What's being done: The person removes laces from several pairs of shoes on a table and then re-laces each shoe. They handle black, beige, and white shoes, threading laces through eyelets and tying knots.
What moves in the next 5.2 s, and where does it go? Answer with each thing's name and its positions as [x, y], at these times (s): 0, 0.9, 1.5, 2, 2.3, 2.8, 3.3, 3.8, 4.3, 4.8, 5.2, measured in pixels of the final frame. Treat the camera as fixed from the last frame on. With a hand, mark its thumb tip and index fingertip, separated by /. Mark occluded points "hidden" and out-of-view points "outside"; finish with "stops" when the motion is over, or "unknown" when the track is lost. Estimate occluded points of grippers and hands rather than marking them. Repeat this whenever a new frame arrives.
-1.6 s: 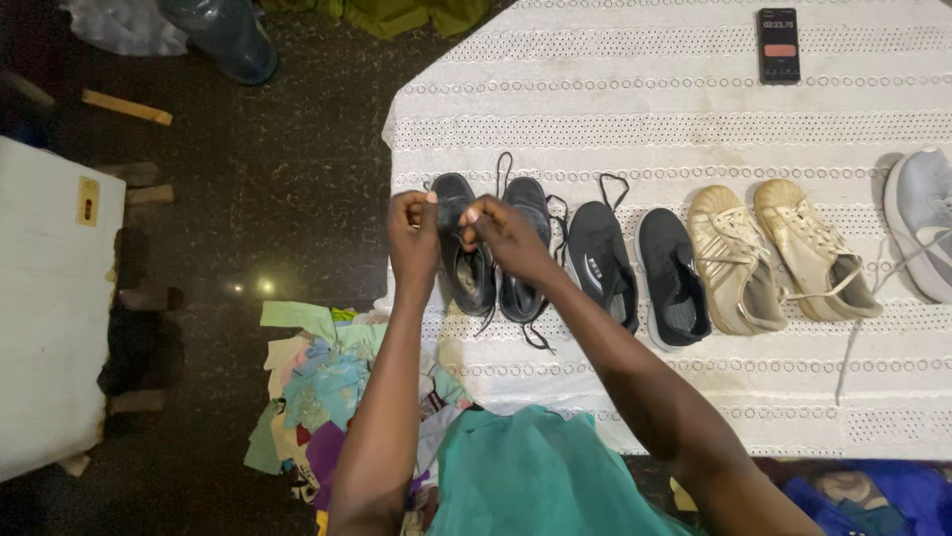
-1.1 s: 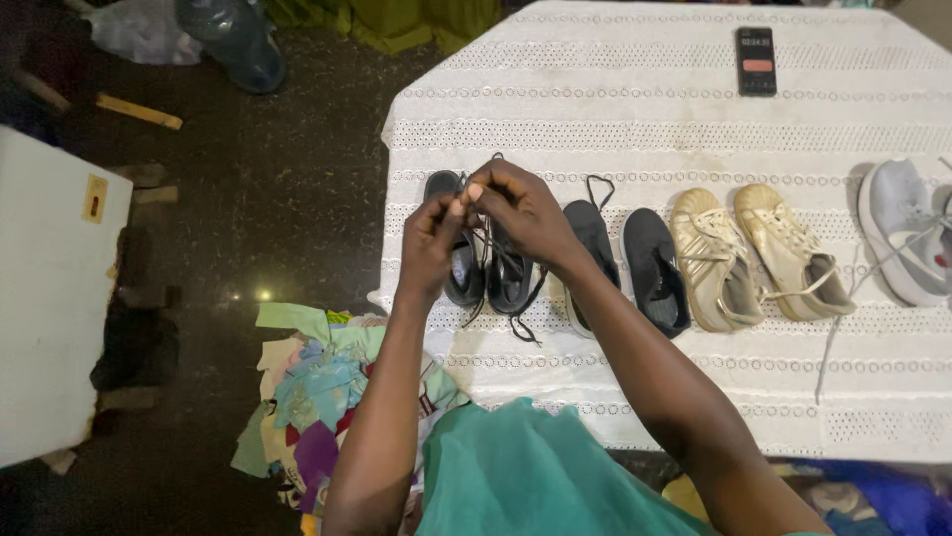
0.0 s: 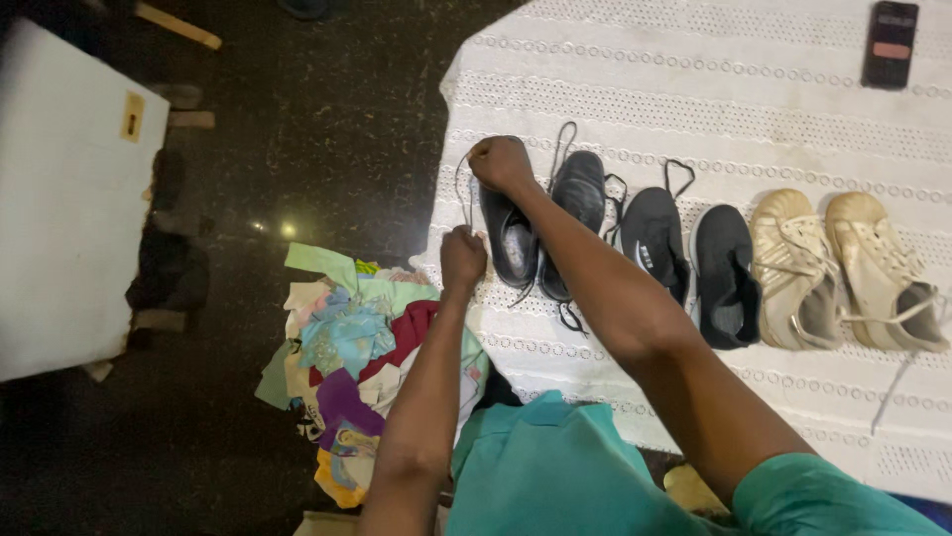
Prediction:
black shoelace: [463, 194] [775, 271] stops
beige sneaker: [793, 271] [793, 271] [793, 271] [825, 265] [822, 269] [847, 288] [867, 292] [867, 292] [876, 290] [890, 290] [842, 288]
cream shoelace: [796, 259] [796, 259] [806, 259] [817, 264] [810, 275] [803, 263] [795, 262] [847, 246] [755, 279] [809, 256] [801, 273]
left hand: [479, 232]/[469, 229] [762, 309]/[767, 292] [866, 308]/[849, 272] [863, 289]/[878, 270] [847, 281]/[852, 275] [848, 285]/[842, 267] [821, 279]/[819, 271] [911, 297]/[916, 288] [830, 328]/[798, 318] [902, 305]/[890, 276] [854, 263]/[833, 263]
right hand: [476, 157]/[476, 156] [774, 309]/[762, 298] [875, 292]/[877, 272] [870, 304]/[879, 278] [871, 301]/[878, 289] [894, 289]/[891, 279] [900, 294]/[883, 273] [950, 251]/[923, 237] [893, 305]/[899, 279] [878, 269]/[879, 263] [878, 299]/[873, 281]

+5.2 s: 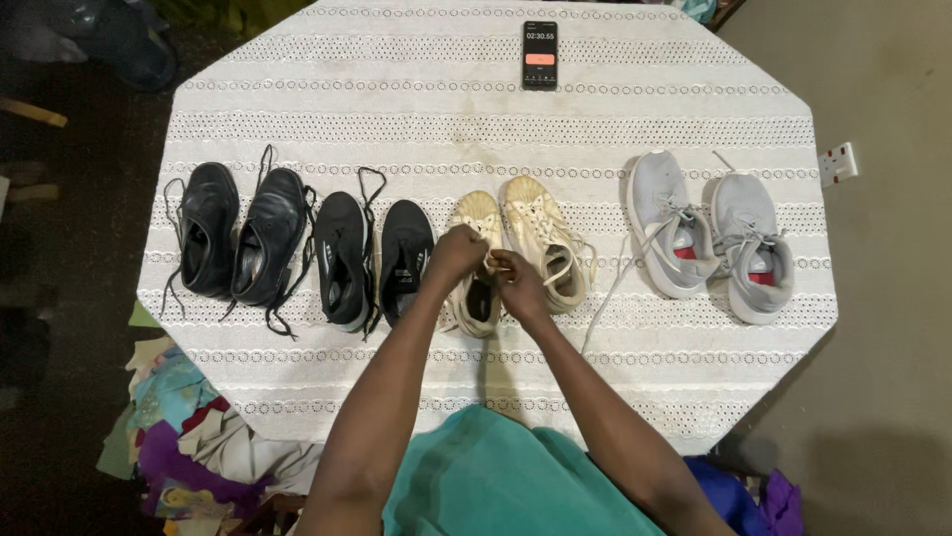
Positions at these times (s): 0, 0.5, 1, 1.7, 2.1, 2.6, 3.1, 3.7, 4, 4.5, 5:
cream shoelace: [488, 261] [507, 253] [519, 281] [486, 247] [471, 244] [479, 237] [482, 232] [481, 231] [468, 222] [476, 242] [451, 282]
left hand: [484, 242]/[477, 246] [492, 281]/[497, 283] [523, 337]/[516, 335] [480, 252]/[482, 232] [466, 247]/[467, 240] [481, 272]/[471, 238] [474, 244]/[472, 246] [478, 238]/[477, 230] [459, 206]/[471, 202] [477, 263]/[487, 261] [446, 329]/[430, 316]
right hand: [495, 270]/[495, 255] [524, 213]/[515, 216] [532, 221]/[527, 226] [496, 276]/[495, 243] [494, 271]/[496, 247] [484, 247]/[491, 240] [490, 244]/[484, 236] [485, 222]/[481, 211] [479, 251]/[478, 248] [484, 231]/[473, 214] [496, 277]/[497, 240]

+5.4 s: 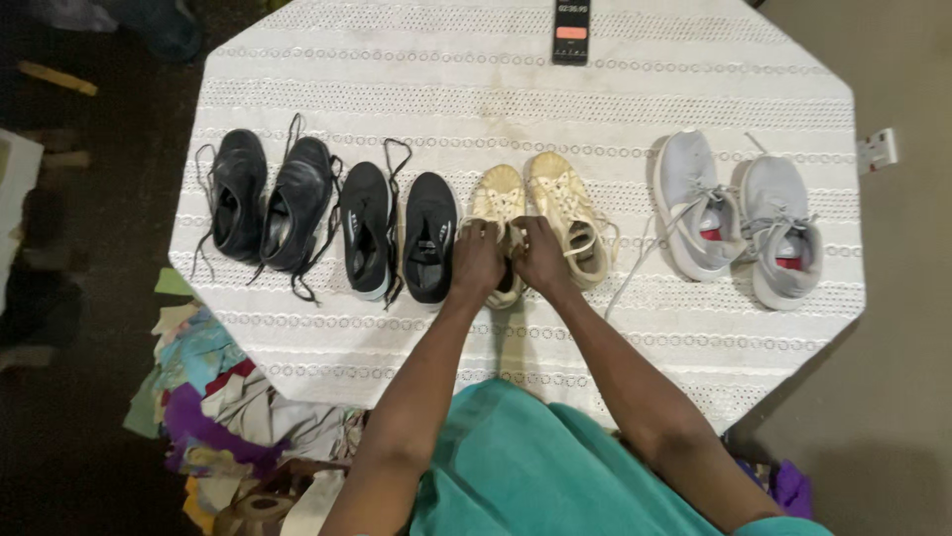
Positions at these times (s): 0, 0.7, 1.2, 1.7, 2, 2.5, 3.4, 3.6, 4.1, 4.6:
cream shoelace: [501, 222] [495, 219] [513, 223] [509, 212] [512, 209] [516, 204] [528, 245] [498, 215] stops
left hand: [498, 248]/[494, 227] [487, 243]/[486, 218] [502, 215]/[497, 212] [502, 217]/[505, 213] [498, 221]/[501, 218] [502, 228]/[506, 220] [500, 274]/[512, 259] [495, 240]/[497, 214] [497, 217]/[498, 207] [492, 218]/[499, 204]
right hand: [519, 247]/[517, 220] [502, 217]/[509, 213] [514, 234]/[514, 222] [517, 212]/[510, 211] [518, 226]/[508, 211] [526, 187]/[519, 185] [550, 244]/[544, 225] [509, 248]/[510, 214] [519, 240]/[522, 224] [511, 236]/[516, 220]

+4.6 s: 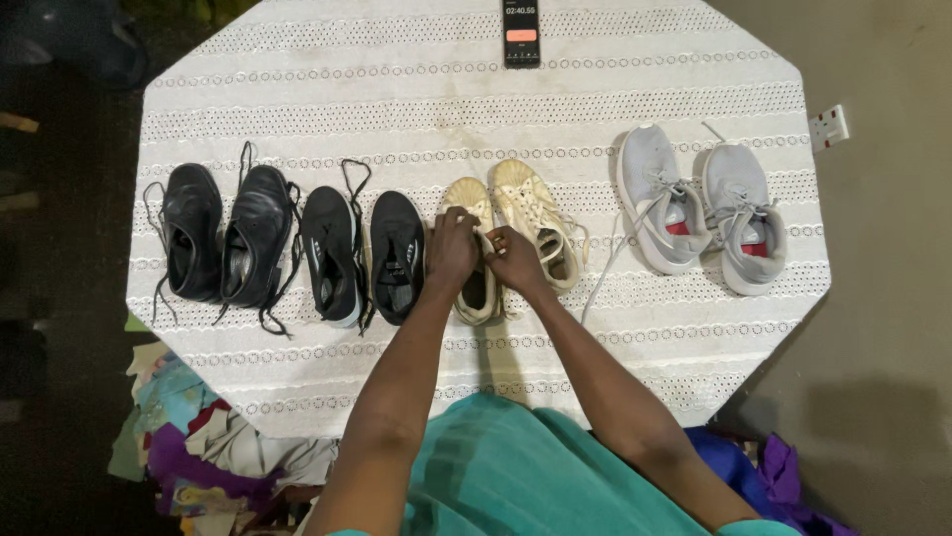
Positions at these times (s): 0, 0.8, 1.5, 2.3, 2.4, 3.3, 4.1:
cream shoelace: [478, 234] [462, 234] [466, 238] [457, 211] [462, 205] [439, 273] [468, 243]
left hand: [467, 238]/[473, 223] [459, 232]/[458, 223] [458, 224]/[460, 220] [450, 202]/[456, 190] [457, 221]/[460, 197] [437, 305]/[427, 293] [469, 257]/[461, 237]
right hand: [488, 255]/[492, 238] [474, 239]/[473, 230] [477, 241]/[476, 233] [467, 231]/[465, 229] [467, 218]/[471, 221] [480, 274]/[474, 239] [474, 245]/[474, 225]

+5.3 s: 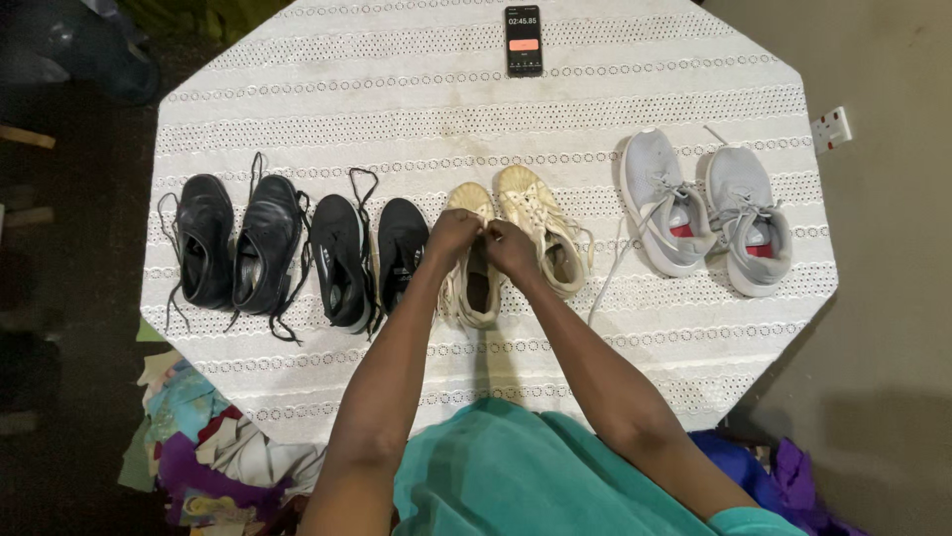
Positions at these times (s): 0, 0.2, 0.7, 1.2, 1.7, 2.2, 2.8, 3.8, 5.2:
cream shoelace: [483, 229] [490, 228] [490, 208] [476, 215] [512, 258] [478, 230] [490, 234] [477, 224] [468, 202]
left hand: [478, 223]/[482, 228] [477, 238]/[483, 224] [483, 205]/[490, 195] [470, 211]/[470, 197] [503, 254]/[506, 240] [478, 263]/[479, 245] [481, 235]/[478, 221] [467, 223]/[463, 222] [478, 233]/[479, 229]
right hand: [484, 239]/[487, 239] [501, 209]/[492, 213] [488, 232]/[487, 230] [492, 226]/[482, 223] [532, 260]/[529, 232] [489, 260]/[493, 225] [498, 246]/[498, 229] [500, 248]/[502, 234] [470, 201]/[465, 198]

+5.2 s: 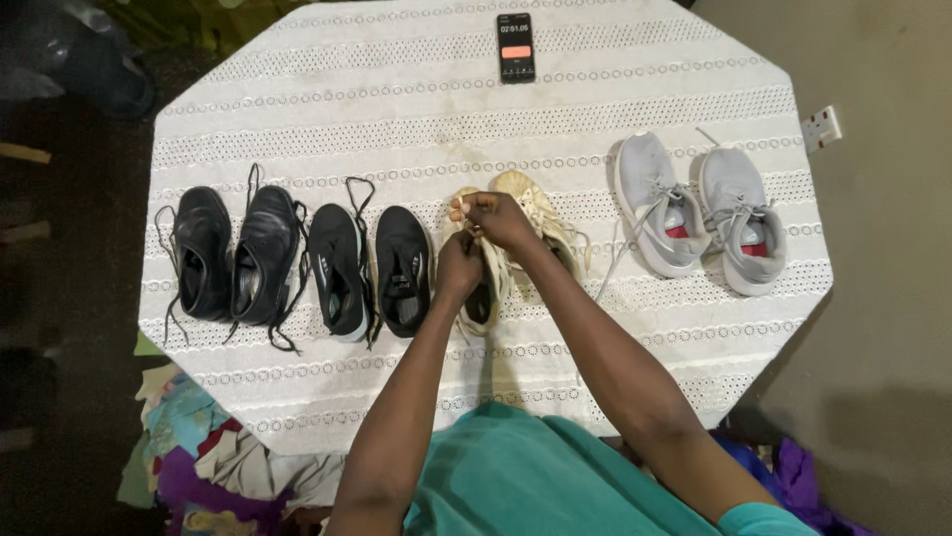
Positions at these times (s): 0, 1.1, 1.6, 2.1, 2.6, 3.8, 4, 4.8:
cream shoelace: [463, 213] [433, 257] [433, 289] [465, 245] [479, 228] [488, 209] [501, 214] [504, 271]
left hand: [473, 242]/[474, 238] [411, 250]/[422, 243] [454, 348]/[453, 353] [492, 280]/[472, 244] [488, 257]/[474, 237] [485, 188]/[492, 198] [483, 232]/[485, 227] [497, 263]/[500, 257]
right hand: [465, 211]/[460, 209] [484, 276]/[485, 244] [497, 274]/[492, 239] [481, 247]/[482, 234] [486, 231]/[492, 229] [487, 231]/[482, 232] [513, 199]/[505, 195] [521, 273]/[516, 266]

